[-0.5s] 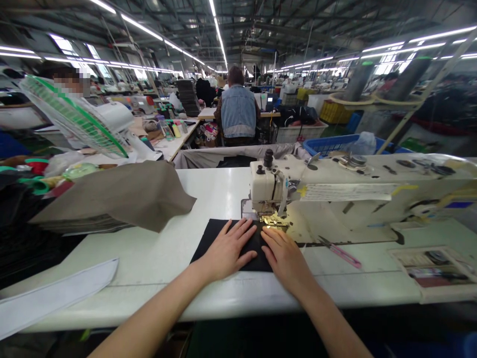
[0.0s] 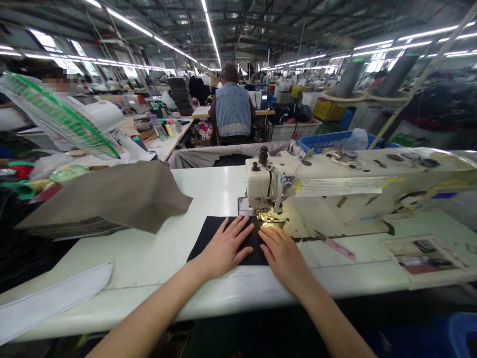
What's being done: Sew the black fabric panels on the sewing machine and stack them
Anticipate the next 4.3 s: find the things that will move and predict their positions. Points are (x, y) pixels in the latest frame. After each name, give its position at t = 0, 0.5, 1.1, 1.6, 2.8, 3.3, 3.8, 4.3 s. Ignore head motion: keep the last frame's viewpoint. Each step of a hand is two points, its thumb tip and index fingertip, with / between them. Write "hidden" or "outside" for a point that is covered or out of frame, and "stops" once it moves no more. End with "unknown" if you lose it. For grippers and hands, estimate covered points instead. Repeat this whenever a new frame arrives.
black and olive fabric panel: (233, 241) (230, 230) (226, 205) (226, 204) (219, 241) (220, 246) (209, 218) (229, 252)
left hand: (252, 249)/(256, 227) (254, 274)/(264, 256) (250, 233)/(256, 220) (250, 232)/(256, 220) (252, 292)/(254, 253) (242, 287)/(251, 262) (192, 226)/(191, 204) (216, 252)/(215, 239)
right hand: (265, 244)/(256, 233) (271, 261)/(261, 250) (263, 232)/(257, 227) (264, 243)/(258, 232) (256, 242)/(252, 231) (266, 227)/(259, 222) (272, 238)/(265, 233) (274, 233)/(267, 230)

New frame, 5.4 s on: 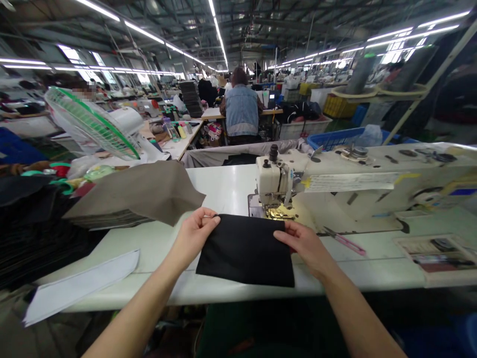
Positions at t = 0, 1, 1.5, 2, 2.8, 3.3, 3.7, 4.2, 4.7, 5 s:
black and olive fabric panel: (247, 250) (246, 244) (245, 234) (245, 231) (240, 213) (237, 201) (236, 200) (236, 200) (235, 218) (238, 246)
left hand: (221, 218)/(217, 221) (266, 251)/(266, 226) unknown
right hand: (272, 233)/(272, 235) (272, 243)/(267, 230) (271, 235)/(265, 224) (272, 233)/(266, 222) (274, 235)/(268, 229) (273, 229)/(268, 223) (274, 233)/(268, 224) (275, 233)/(268, 223) (285, 246)/(277, 234) (289, 246)/(279, 237)

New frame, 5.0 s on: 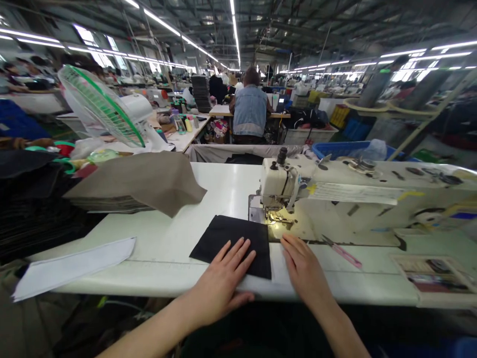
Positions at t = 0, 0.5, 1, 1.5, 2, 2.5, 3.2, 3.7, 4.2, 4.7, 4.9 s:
black and olive fabric panel: (234, 245) (240, 260) (251, 297) (250, 292) (235, 274) (244, 276) (246, 266) (233, 163) hidden hidden hidden
black and olive fabric panel: (143, 180) (143, 180) (143, 180) (143, 180) (143, 180) (143, 180) (143, 180) (143, 180) (139, 181) (215, 217) (222, 239)
left hand: (250, 297)/(258, 255) (247, 301)/(255, 260) (227, 282)/(231, 255) (225, 250)/(219, 260) (204, 240)/(199, 252) (216, 239)/(212, 244) (230, 248)/(230, 256) (226, 174)/(224, 172) (189, 203)/(197, 196) (235, 247)/(246, 248) (244, 288)/(247, 287)
right hand: (285, 250)/(276, 239) (269, 241)/(262, 237) (232, 243)/(230, 243) (251, 240)/(255, 245) (281, 223)/(284, 232) (254, 226)/(248, 227) (264, 221)/(263, 229) (277, 232)/(275, 230) (273, 236)/(271, 234) (262, 246)/(276, 217) (265, 263)/(250, 255)

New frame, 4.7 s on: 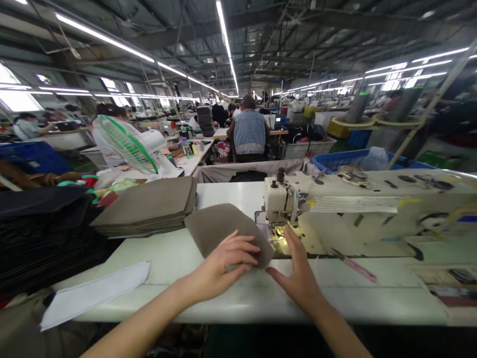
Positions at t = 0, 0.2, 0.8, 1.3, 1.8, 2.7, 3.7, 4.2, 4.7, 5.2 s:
black and olive fabric panel: (227, 235) (234, 256) (266, 288) (264, 262) (258, 269) (259, 271) (256, 273) (254, 273) (259, 275) (252, 251)
left hand: (247, 264)/(257, 265) (258, 307)/(261, 306) (220, 330)/(239, 319) (241, 245)/(239, 252) (234, 252)/(228, 259) (234, 253)/(229, 259) (228, 253)/(227, 259) (238, 262)/(249, 260) (254, 277)/(249, 249) unknown
right hand: (273, 262)/(284, 231) (277, 280)/(262, 272) (318, 332)/(300, 331) (288, 250)/(288, 243) (284, 259)/(277, 256) (284, 259)/(279, 259) (284, 261)/(280, 262) (275, 261)/(259, 255) (286, 277)/(277, 261) (279, 253)/(272, 242)

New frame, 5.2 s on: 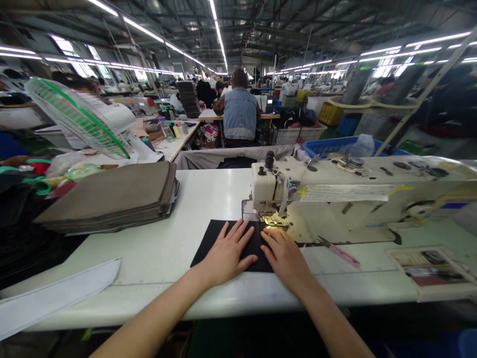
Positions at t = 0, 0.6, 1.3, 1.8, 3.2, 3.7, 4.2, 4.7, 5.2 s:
black and olive fabric panel: (236, 246) (236, 242) (234, 235) (231, 211) (212, 224) (227, 240) (237, 250) (237, 243) (236, 240)
right hand: (265, 245)/(258, 234) (265, 242)/(258, 232) (274, 268)/(264, 258) (266, 234)/(262, 229) (273, 250)/(268, 246) (267, 246)/(261, 238) (267, 255)/(261, 246) (266, 251)/(259, 241) (269, 254)/(261, 246)

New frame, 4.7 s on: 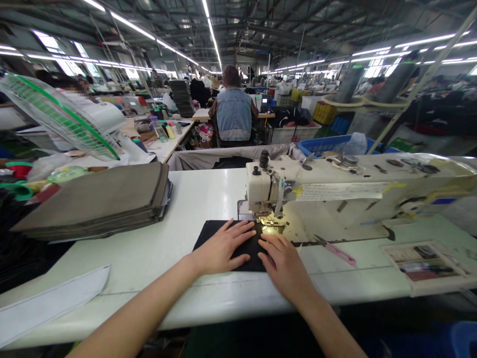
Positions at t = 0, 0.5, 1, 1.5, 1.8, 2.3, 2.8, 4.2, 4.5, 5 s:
black and olive fabric panel: (233, 245) (232, 242) (229, 227) (225, 209) (225, 207) (224, 208) (219, 184) hidden hidden hidden
black and olive fabric panel: (101, 195) (101, 195) (101, 195) (101, 195) (101, 195) (101, 195) (101, 195) (226, 252) (244, 281) (235, 258)
left hand: (248, 259)/(259, 234) (247, 258)/(260, 237) (250, 270)/(262, 254) (249, 236)/(257, 225) (249, 235)/(258, 223) (249, 235)/(255, 221) (229, 226)/(229, 204) unknown
right hand: (263, 252)/(255, 242) (265, 255)/(258, 247) (267, 257)/(259, 252) (262, 236)/(259, 231) (265, 248)/(261, 237) (269, 254)/(262, 243) (270, 257)/(266, 246) (255, 313)/(235, 279) (297, 311)/(280, 315) (262, 249)/(262, 235)

